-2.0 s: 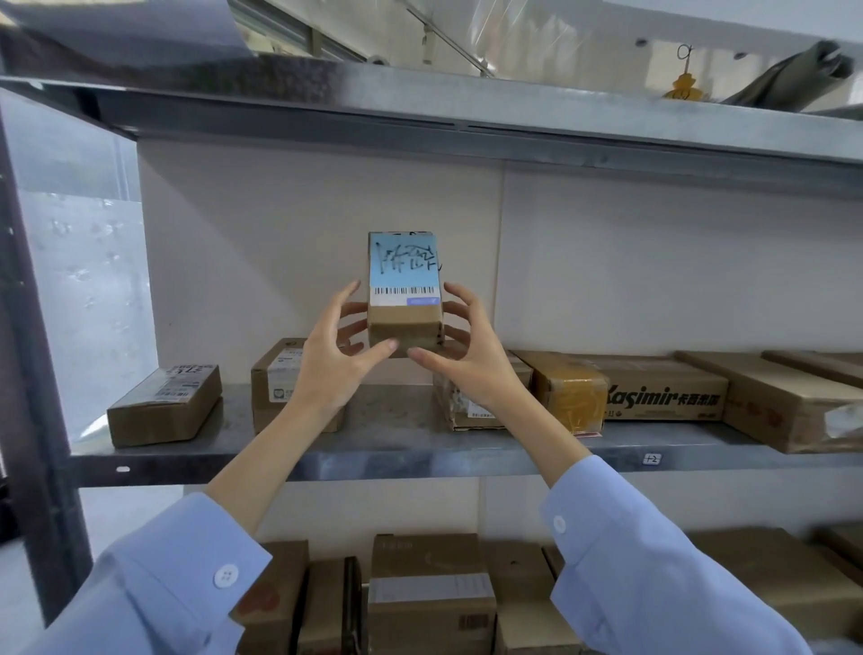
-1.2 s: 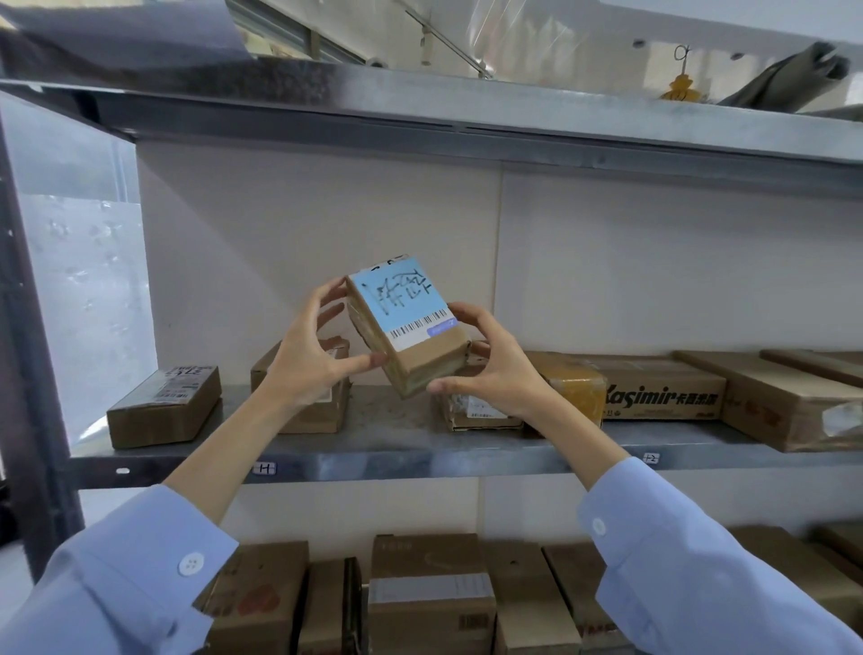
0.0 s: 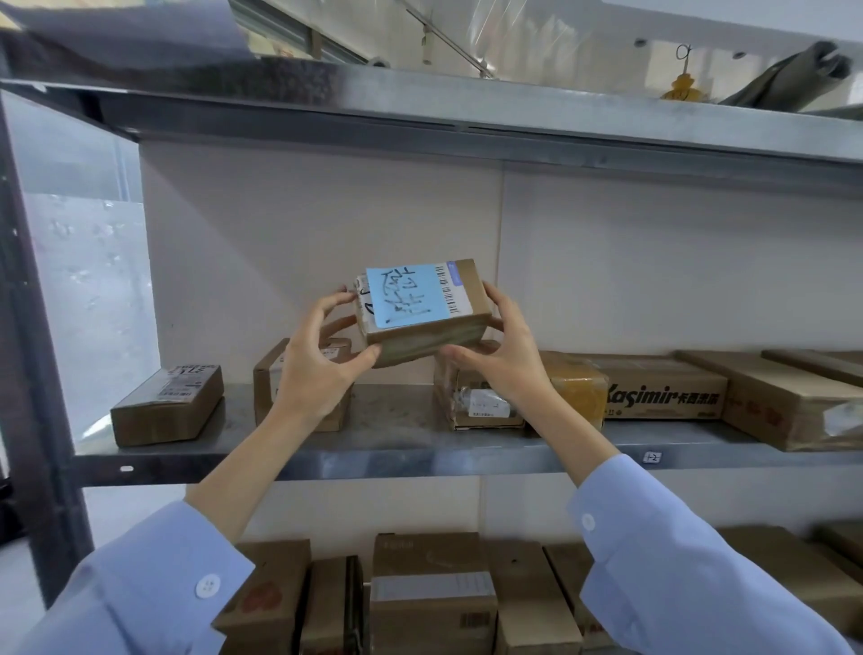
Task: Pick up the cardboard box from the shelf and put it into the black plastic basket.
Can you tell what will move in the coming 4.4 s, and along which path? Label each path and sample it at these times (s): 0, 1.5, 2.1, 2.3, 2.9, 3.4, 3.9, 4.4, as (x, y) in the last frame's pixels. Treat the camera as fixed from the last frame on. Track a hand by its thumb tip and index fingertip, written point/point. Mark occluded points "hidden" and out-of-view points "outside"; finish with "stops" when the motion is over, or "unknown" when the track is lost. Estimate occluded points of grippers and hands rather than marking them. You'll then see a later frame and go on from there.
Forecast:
small cardboard box with blue note: (422, 311) (414, 316) (476, 328) (564, 364) outside hidden hidden hidden
left hand: (383, 346)/(355, 295) (396, 379)/(375, 319) (467, 397)/(439, 327) (550, 430)/(523, 357) outside unknown
right hand: (443, 344)/(477, 280) (423, 392)/(451, 299) (477, 399)/(518, 317) (560, 434)/(610, 352) outside unknown

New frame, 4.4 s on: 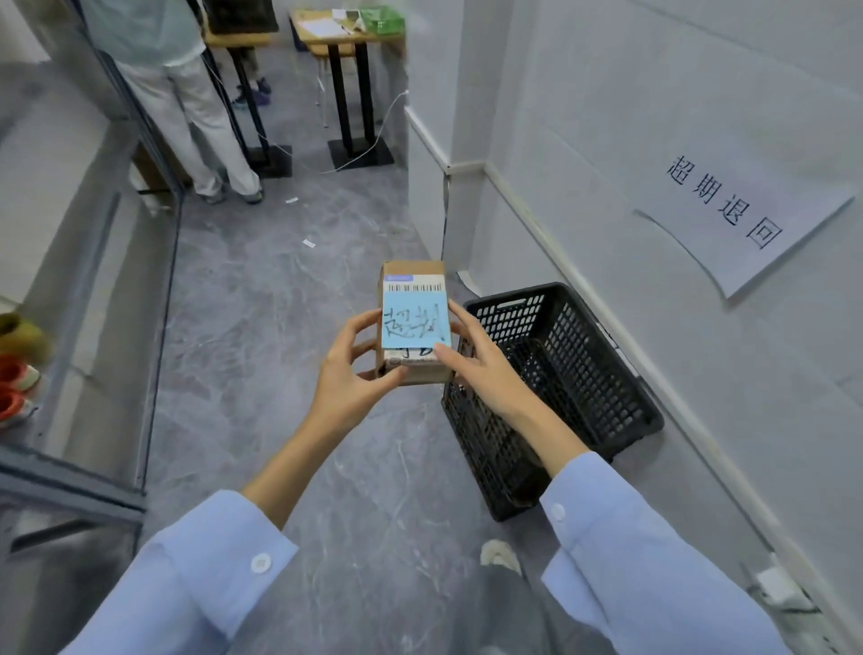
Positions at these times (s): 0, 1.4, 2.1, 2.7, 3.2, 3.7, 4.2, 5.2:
small cardboard box with blue note: (414, 320) (499, 401) (508, 385) hidden hidden hidden hidden hidden
left hand: (405, 362)/(383, 311) (472, 368)/(456, 348) (462, 350)/(442, 332) (243, 422)/(178, 398) unknown
right hand: (428, 345)/(442, 297) (512, 403)/(511, 392) (511, 366)/(510, 356) (309, 377)/(287, 333) unknown

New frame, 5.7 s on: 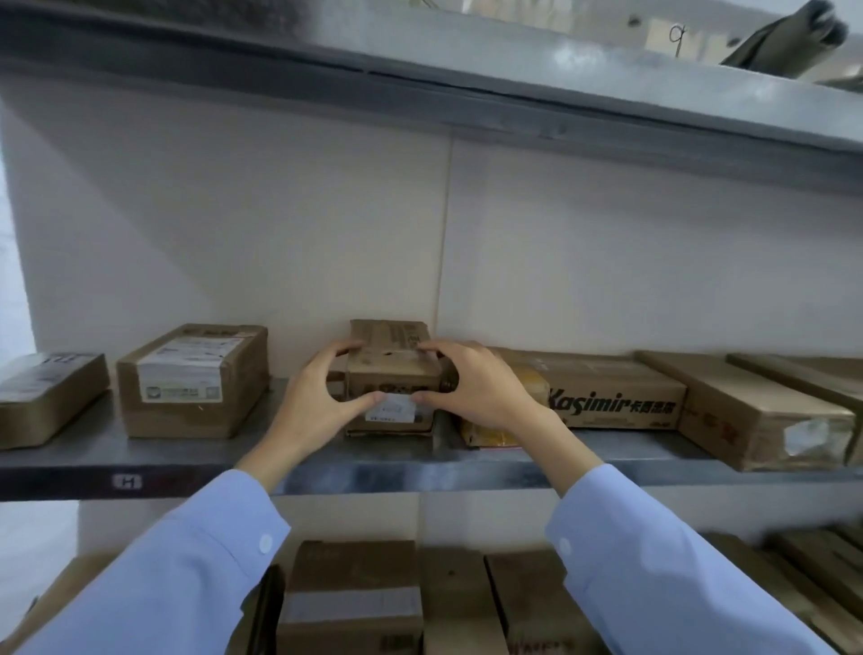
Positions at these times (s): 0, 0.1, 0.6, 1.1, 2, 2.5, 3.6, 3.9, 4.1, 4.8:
small taped brown box with white label: (391, 377) (393, 365) (413, 323) (416, 325) (397, 318) (396, 303) (384, 339) (378, 376) (377, 387) (350, 375)
left hand: (384, 393)/(363, 340) (383, 389)/(362, 333) (393, 352)/(377, 313) (396, 364)/(358, 278) (381, 351)/(340, 297) (383, 345)/(350, 290) (368, 359)/(347, 307) (363, 384)/(342, 342) (360, 390)/(341, 350) (466, 379)/(437, 318)
right hand: (414, 391)/(419, 341) (413, 387)/(423, 333) (442, 355)/(449, 312) (436, 355)/(482, 273) (417, 355)/(452, 305) (416, 354)/(444, 299) (407, 348)/(429, 306) (402, 369)/(415, 341) (401, 377)/(412, 349) (491, 383)/(504, 330)

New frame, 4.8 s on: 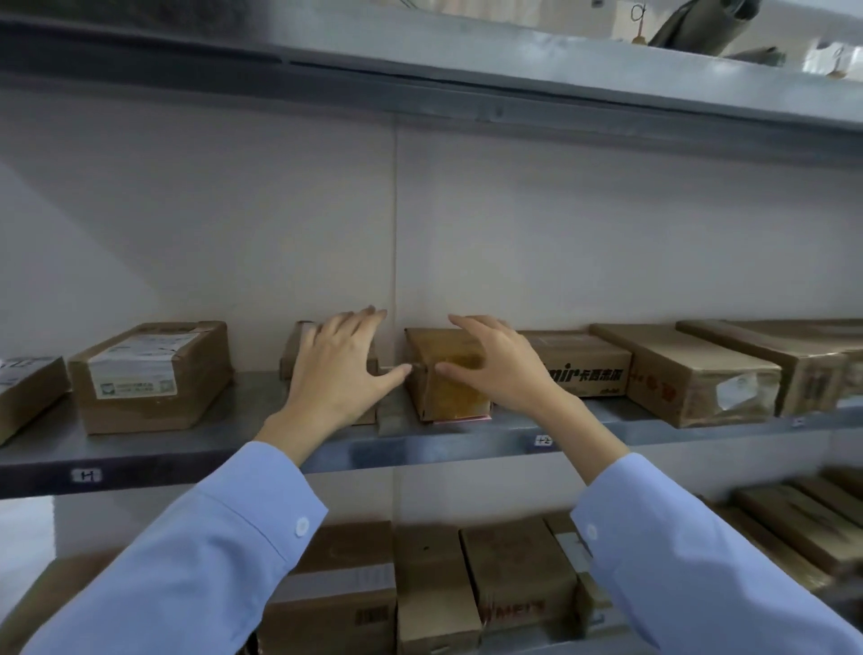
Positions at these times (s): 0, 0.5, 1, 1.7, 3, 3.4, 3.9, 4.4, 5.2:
yellow-taped box with pink note: (446, 374) (517, 371) (582, 313) (572, 279) (590, 251) (608, 278) (604, 292) (589, 310) (584, 300)
left hand: (411, 357)/(384, 301) (458, 372)/(424, 330) (468, 347)/(430, 290) (460, 314)/(413, 248) (463, 310)/(428, 249) (469, 329)/(433, 262) (461, 335)/(432, 274) (450, 341)/(402, 263) (446, 343)/(401, 272)
right hand: (437, 359)/(450, 309) (466, 385)/(470, 336) (481, 332)/(482, 296) (478, 318)/(512, 246) (478, 315)/(501, 250) (501, 328)/(506, 268) (492, 341)/(508, 279) (500, 368)/(510, 289) (496, 350)/(522, 271)

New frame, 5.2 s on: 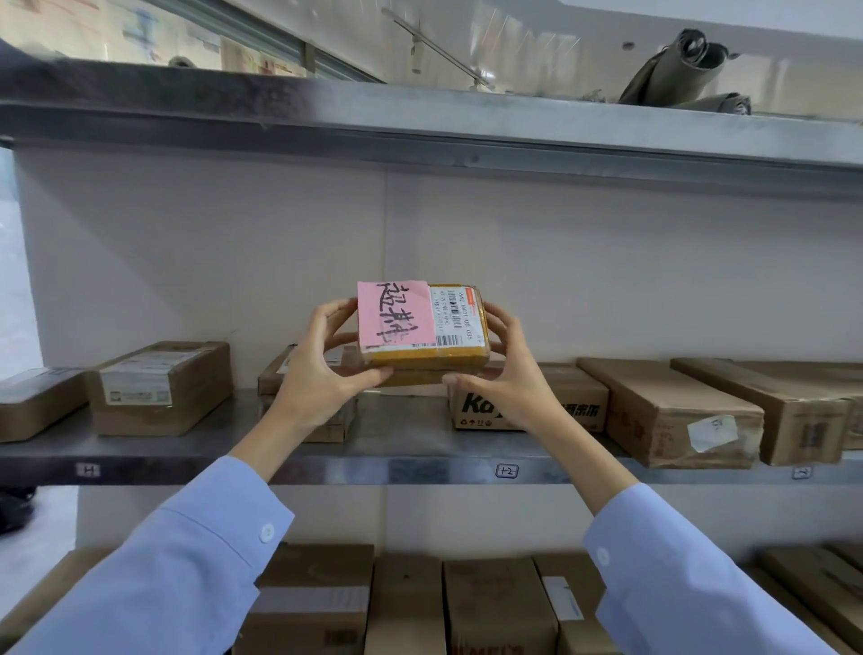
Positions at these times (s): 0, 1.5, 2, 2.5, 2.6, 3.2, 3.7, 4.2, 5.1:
yellow-taped box with pink note: (422, 331) outside hidden hidden hidden hidden hidden hidden hidden
left hand: (393, 368)/(360, 303) outside/(857, 551) unknown
right hand: (442, 378)/(479, 304) outside unknown

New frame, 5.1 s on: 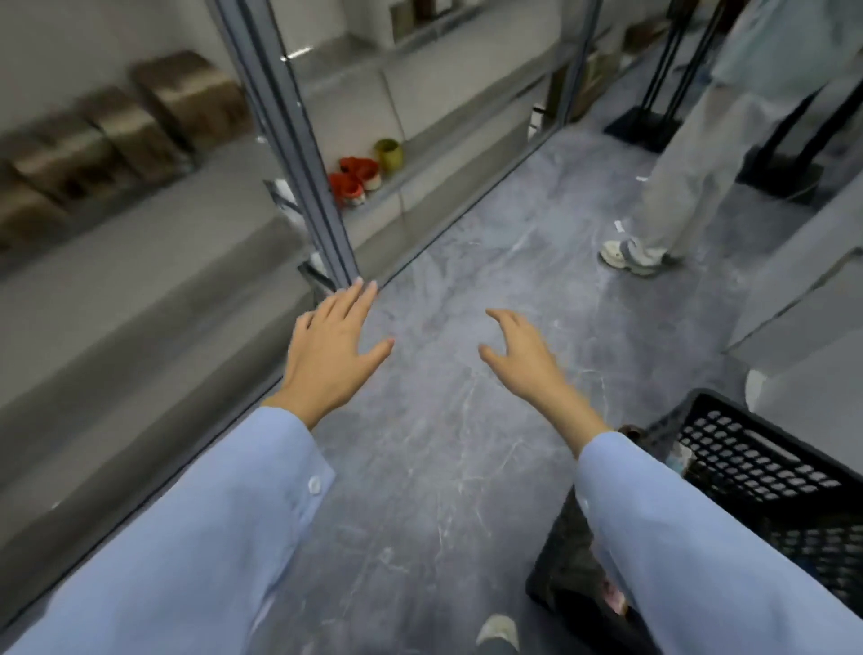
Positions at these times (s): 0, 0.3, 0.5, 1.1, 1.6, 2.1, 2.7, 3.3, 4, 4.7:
left hand: (392, 332)/(374, 275) outside outside unknown
right hand: (480, 346)/(491, 312) (127, 264)/(136, 213) outside unknown

